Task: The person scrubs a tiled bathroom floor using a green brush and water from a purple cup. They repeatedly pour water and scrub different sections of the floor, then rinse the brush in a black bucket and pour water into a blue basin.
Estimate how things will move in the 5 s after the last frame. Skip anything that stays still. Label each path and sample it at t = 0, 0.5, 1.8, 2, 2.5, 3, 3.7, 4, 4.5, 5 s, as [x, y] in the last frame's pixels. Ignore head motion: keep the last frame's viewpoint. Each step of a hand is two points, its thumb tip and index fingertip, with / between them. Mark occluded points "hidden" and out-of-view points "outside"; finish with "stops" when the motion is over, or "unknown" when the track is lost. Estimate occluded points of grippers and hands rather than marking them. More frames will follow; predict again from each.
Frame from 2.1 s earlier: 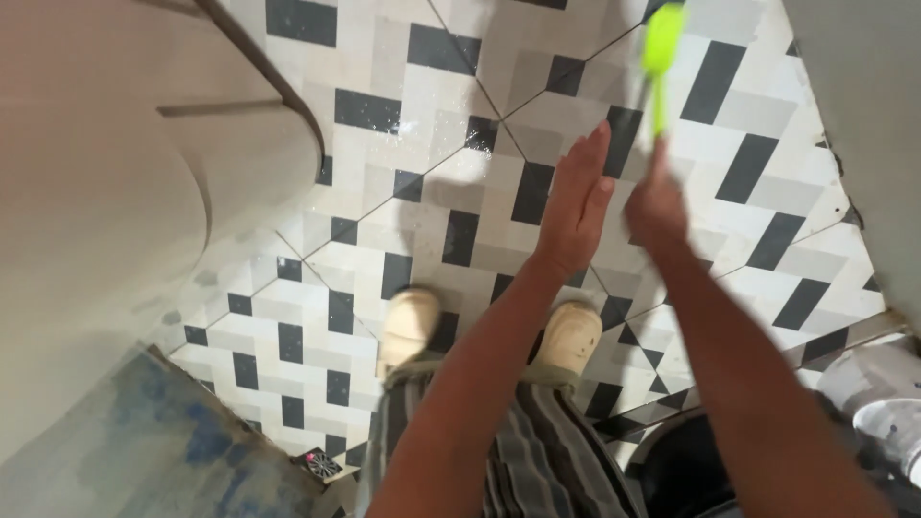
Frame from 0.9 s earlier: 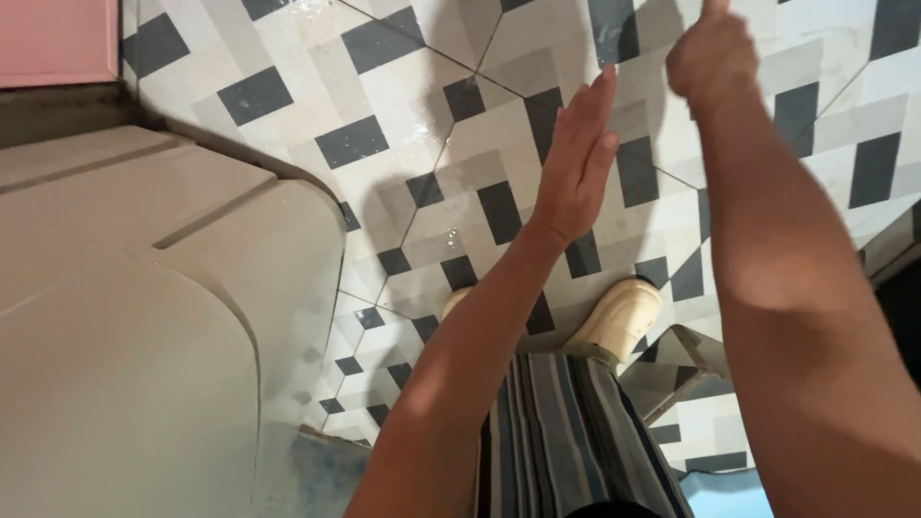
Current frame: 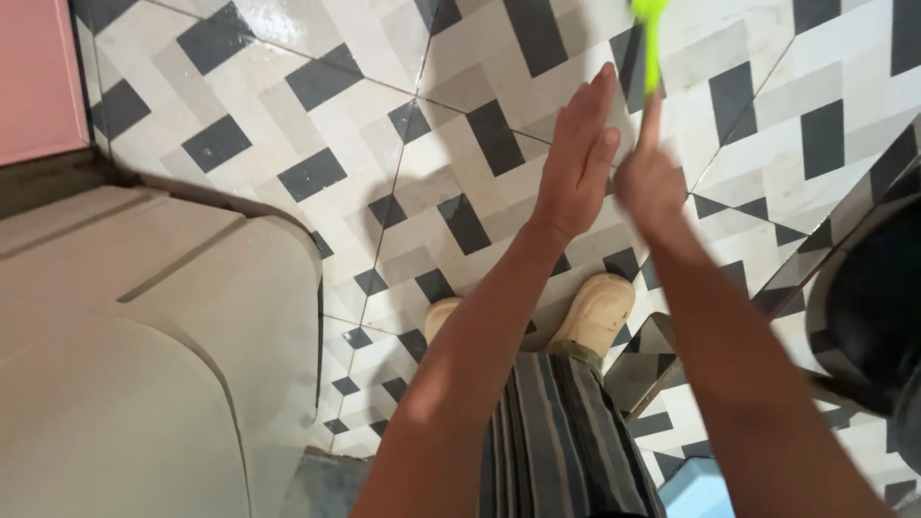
green long-handled scrub brush: [652, 43] [735, 45] [845, 118] [795, 237] [775, 266] [755, 244] [655, 267] [631, 257] [578, 270] [542, 216]
left hand: [611, 131]/[608, 75] [676, 149]/[678, 98] [812, 191]/[820, 139] [826, 215]/[842, 163] [771, 278]/[797, 235] [681, 327]/[702, 290] [662, 365]/[683, 329] [639, 345]/[659, 307] [556, 319]/[569, 274] [477, 282]/[482, 236]
right hand: [627, 151]/[668, 98] [691, 102]/[766, 34] [789, 225]/[851, 165] [753, 331]/[798, 277] [724, 355]/[776, 309] [687, 307]/[751, 264] [624, 354]/[652, 314] [608, 346]/[635, 306] [567, 357]/[585, 314] [528, 313]/[553, 264]

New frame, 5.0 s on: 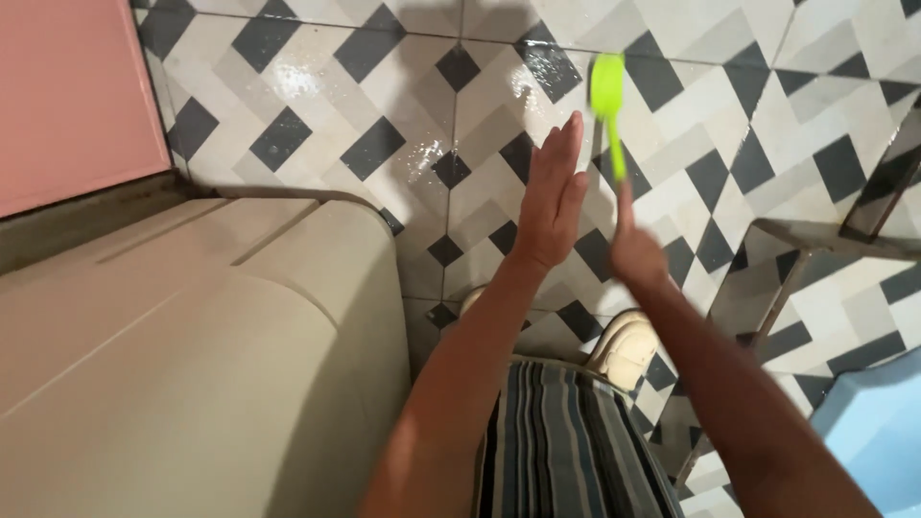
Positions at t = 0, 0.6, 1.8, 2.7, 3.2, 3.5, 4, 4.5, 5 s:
green long-handled scrub brush: [613, 132] [549, 119] [602, 103] [760, 2] [778, 65] outside outside [801, 67] [791, 148]
left hand: [580, 173]/[576, 121] [523, 178]/[512, 126] [580, 121]/[569, 64] [724, 73]/[724, 7] [830, 16]/outside outside outside outside outside
right hand: [618, 239]/[636, 180] [565, 222]/[574, 168] [636, 210]/[636, 147] [746, 132]/[782, 51] [779, 187]/[800, 119] [796, 50]/outside [811, 41]/outside [747, 183]/[796, 126] [757, 249]/[795, 196]

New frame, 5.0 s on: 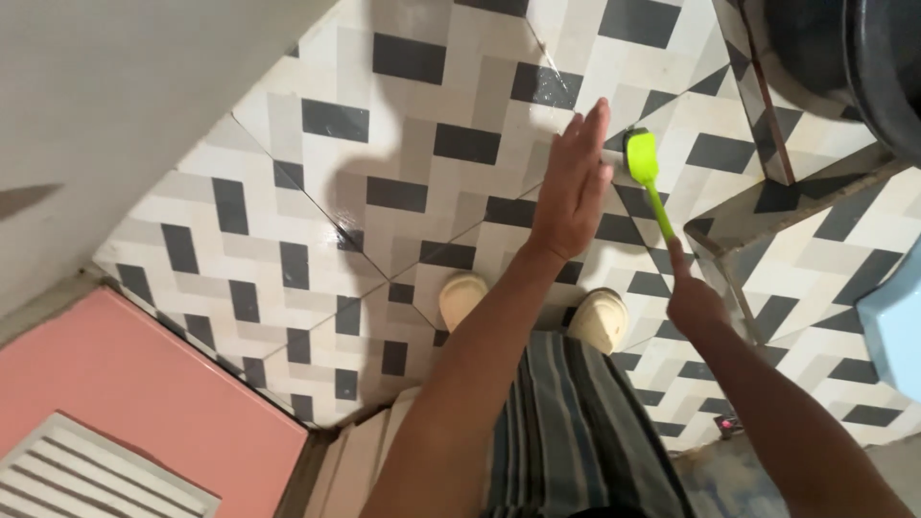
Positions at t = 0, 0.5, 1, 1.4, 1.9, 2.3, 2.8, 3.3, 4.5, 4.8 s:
green long-handled scrub brush: [653, 196] [669, 141] [698, 102] [658, 208] [669, 190] [691, 172] outside hidden hidden hidden
left hand: [606, 164]/[602, 102] [677, 129]/[680, 63] [705, 143]/[722, 79] [705, 166]/[732, 81] [732, 153]/[770, 61] [770, 164]/[815, 74] outside unknown
right hand: [678, 292]/[681, 233] [684, 250]/[692, 190] [689, 205]/[712, 145] [654, 275]/[668, 231] [667, 247]/[674, 212] [709, 242]/[713, 194] [893, 261]/outside unknown

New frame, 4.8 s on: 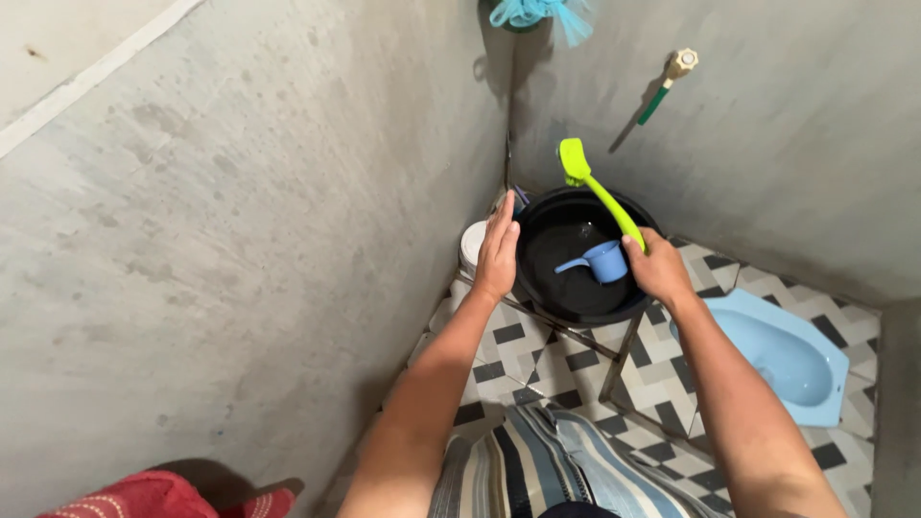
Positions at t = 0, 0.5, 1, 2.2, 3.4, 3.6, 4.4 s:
green long-handled scrub brush: [603, 194] [628, 224] [667, 306] [612, 419] [551, 354] [553, 377] [576, 416]
left hand: [515, 225]/[510, 194] [527, 241]/[528, 209] [555, 292]/[562, 261] [558, 394]/[564, 368] [517, 385]/[521, 367] [523, 379]/[526, 360] [541, 385]/[545, 367]
right hand: [627, 236]/[633, 230] [641, 272]/[652, 267] [670, 361]/[684, 359] [615, 448]/[629, 446] [550, 387]/[559, 375] [547, 416]/[560, 401] [571, 453]/[585, 440]

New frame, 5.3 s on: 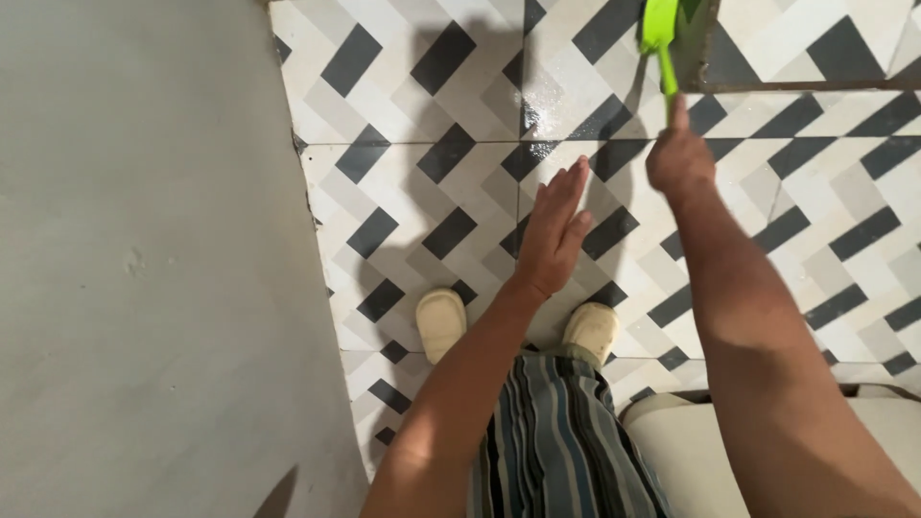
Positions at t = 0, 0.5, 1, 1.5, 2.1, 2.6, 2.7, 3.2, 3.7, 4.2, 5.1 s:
green long-handled scrub brush: [665, 60] [645, 92] [604, 196] [691, 193] [662, 186] [811, 41] [802, 40] outside outside [806, 84] outside
left hand: [587, 213]/[584, 164] [580, 225]/[577, 178] [561, 244]/[555, 198] [563, 265]/[561, 218] [644, 278]/[649, 230] [746, 238]/[759, 182] [753, 228]/[768, 170] [809, 161]/[826, 86] [848, 25]/outside outside outside
right hand: [664, 137]/[689, 93] [648, 167]/[671, 127] [622, 276]/[634, 238] [691, 271]/[711, 230] [668, 258]/[682, 219] [789, 145]/[823, 93] [774, 147]/[814, 89] [767, 117]/[814, 36] [745, 114]/[802, 33] [820, 213]/[838, 137] outside

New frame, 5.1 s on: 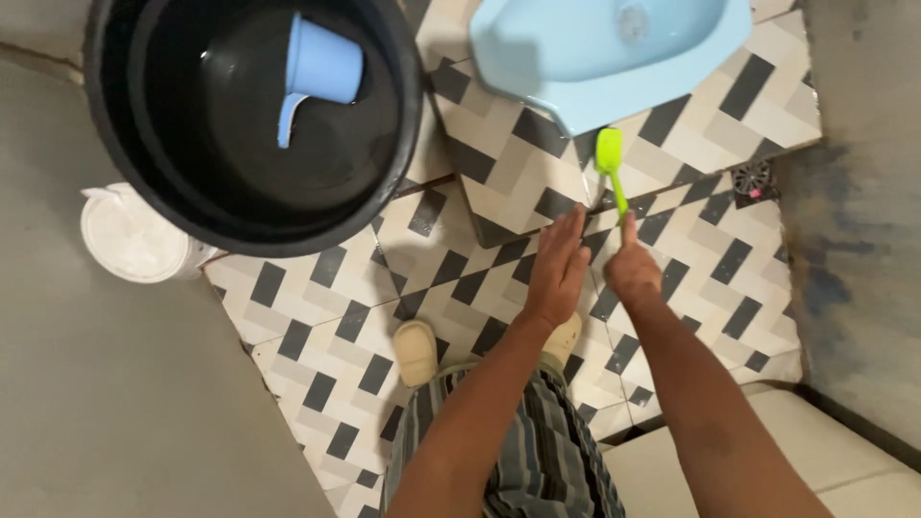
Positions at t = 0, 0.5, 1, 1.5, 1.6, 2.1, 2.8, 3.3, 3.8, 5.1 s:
green long-handled scrub brush: [614, 178] [689, 147] [712, 168] [724, 176] [745, 139] [754, 182] [714, 155] [767, 107] [863, 15] outside
left hand: [585, 249]/[581, 208] [650, 223]/[649, 179] [714, 198]/[714, 155] [746, 154]/[752, 108] [744, 146]/[750, 100] [768, 121]/[774, 73] [797, 125]/[797, 75] [770, 132]/[760, 74] [782, 127]/[756, 44] outside
right hand: [617, 258]/[636, 211] [679, 214]/[706, 175] [709, 233]/[728, 196] [717, 262]/[740, 211] [726, 220]/[757, 169] [758, 268]/[773, 216] [710, 240]/[725, 192] [773, 156]/[798, 147] outside/[915, 50] outside

